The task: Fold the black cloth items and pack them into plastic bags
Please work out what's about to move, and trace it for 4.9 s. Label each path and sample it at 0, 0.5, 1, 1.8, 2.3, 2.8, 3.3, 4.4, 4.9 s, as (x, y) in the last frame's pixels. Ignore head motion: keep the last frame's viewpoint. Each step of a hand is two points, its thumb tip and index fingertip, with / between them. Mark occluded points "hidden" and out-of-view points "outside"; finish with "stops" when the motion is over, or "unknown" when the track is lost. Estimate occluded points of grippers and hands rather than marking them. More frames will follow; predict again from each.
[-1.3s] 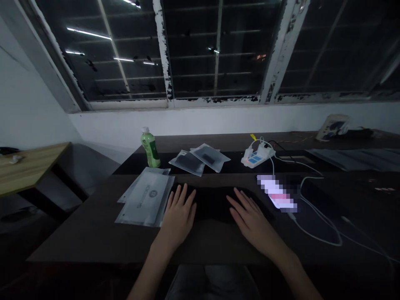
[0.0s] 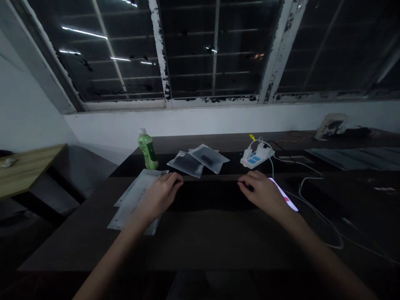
black cloth: (211, 196) (215, 223) (212, 207) (208, 202) (211, 203) (213, 206) stops
frosted zip bag with logo: (138, 204) (143, 206) (142, 205) (141, 204) (141, 204) (141, 204) (141, 204) (140, 203) (144, 197)
left hand: (180, 183)/(182, 184) (189, 240)/(192, 242) (199, 213)/(196, 202) (197, 209)/(196, 188) (195, 235)/(195, 202) (188, 234)/(191, 208) (186, 230)/(191, 208) (146, 222)/(147, 221) (155, 209)/(155, 210)
right hand: (241, 183)/(238, 184) (247, 245)/(243, 243) (225, 213)/(222, 194) (218, 202)/(213, 188) (227, 223)/(224, 201) (244, 234)/(238, 208) (233, 241)/(225, 217) (227, 233)/(221, 219) unknown

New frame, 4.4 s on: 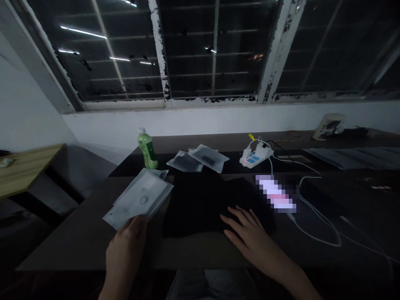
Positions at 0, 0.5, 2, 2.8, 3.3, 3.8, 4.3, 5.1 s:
frosted zip bag with logo: (140, 202) (144, 195) (152, 193) (150, 196) stops
frosted zip bag with logo: (125, 191) (125, 191) (125, 191) (131, 185) (109, 189) (142, 187) (199, 180) (204, 172)
left hand: (145, 220)/(147, 220) (155, 208)/(155, 209) (130, 198)/(130, 202) (128, 196)/(122, 203) (89, 190)/(85, 187) (102, 196)/(101, 189) (187, 169)/(182, 173) (189, 172)/(183, 174)

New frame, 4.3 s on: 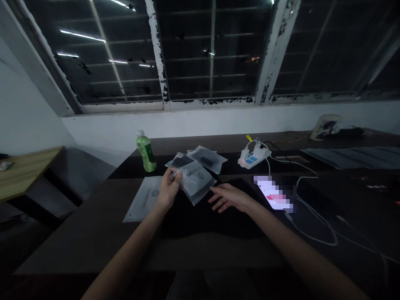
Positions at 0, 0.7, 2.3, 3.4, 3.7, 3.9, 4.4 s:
frosted zip bag with logo: (195, 181) (201, 173) (209, 224) (197, 215) stops
left hand: (185, 170)/(180, 175) (187, 174)/(181, 175) (211, 179)/(214, 183) (207, 179)/(199, 186) stops
right hand: (207, 185)/(211, 192) (207, 189)/(207, 189) (210, 182)/(208, 187) (219, 227)/(225, 239) (209, 205)/(216, 220) (210, 197)/(213, 196) (206, 198)/(212, 203)

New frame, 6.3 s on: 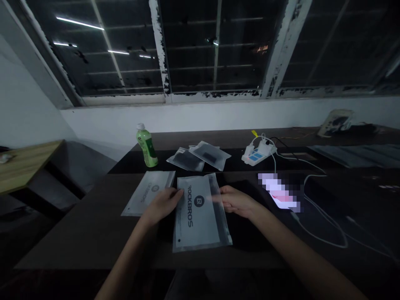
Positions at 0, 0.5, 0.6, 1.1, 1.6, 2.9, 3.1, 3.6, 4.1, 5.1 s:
black cloth: (234, 222) (234, 222) (234, 222) (234, 222) (234, 222) (213, 205) (213, 209) stops
frosted zip bag with logo: (201, 211) (161, 208) (152, 212) (138, 219) (126, 224) stops
left hand: (185, 189)/(179, 203) (153, 187)/(150, 193) (144, 190)/(142, 195) (128, 198)/(129, 201) (214, 229)/(201, 199) (164, 199)/(165, 192) (180, 204)/(177, 197) (199, 206)/(199, 196) (178, 205)/(172, 191) (182, 187)/(184, 183)
right hand: (207, 201)/(215, 201) (216, 191)/(226, 188) (220, 192)/(230, 189) (222, 201)/(228, 204) (218, 199)/(226, 200) (242, 200)/(238, 202) (244, 206)/(241, 207) (247, 200)/(242, 192) (249, 201)/(243, 192) (240, 179)/(240, 179)

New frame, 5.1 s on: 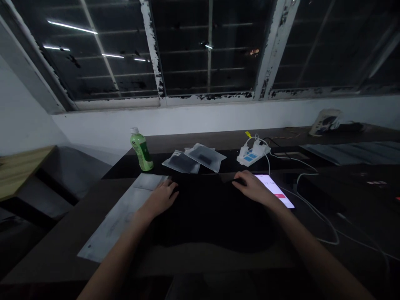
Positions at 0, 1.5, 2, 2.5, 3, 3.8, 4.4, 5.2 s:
black cloth: (210, 211) (211, 217) (210, 217) (211, 220) (205, 216) stops
translucent zip bag with white label: (206, 157) (206, 157) (206, 157) (206, 157) (205, 155) (203, 152) (188, 177) (182, 183)
left hand: (177, 190)/(179, 186) (176, 182)/(175, 185) (200, 201)/(202, 186) unknown
right hand: (234, 181)/(234, 180) (237, 174)/(234, 178) (219, 205)/(215, 189) (220, 229)/(216, 198) (211, 170)/(211, 159) (214, 157)/(212, 158) (213, 181)/(208, 180) (216, 183)/(221, 187)

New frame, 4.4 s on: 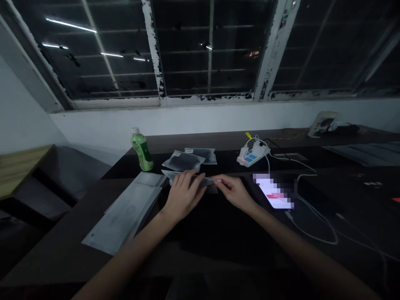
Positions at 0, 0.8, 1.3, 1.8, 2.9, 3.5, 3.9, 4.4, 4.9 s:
translucent zip bag with white label: (191, 178) (185, 184) (200, 187) (196, 189) (192, 194) (186, 213) (160, 205) (133, 216) (128, 219)
left hand: (204, 187)/(206, 174) (210, 186)/(214, 187) (169, 186)/(173, 186) (169, 190)/(172, 188) (174, 199)/(180, 195) (176, 193)/(179, 203) (151, 191)/(148, 198) (117, 214)/(109, 210) (201, 207)/(199, 190)
right hand: (215, 182)/(210, 181) (218, 184)/(223, 188) (231, 185)/(236, 190) (215, 199)/(202, 193) (202, 205)/(200, 189) (206, 196)/(193, 192) (227, 196)/(207, 188) (220, 213)/(214, 203) (228, 167)/(227, 169)

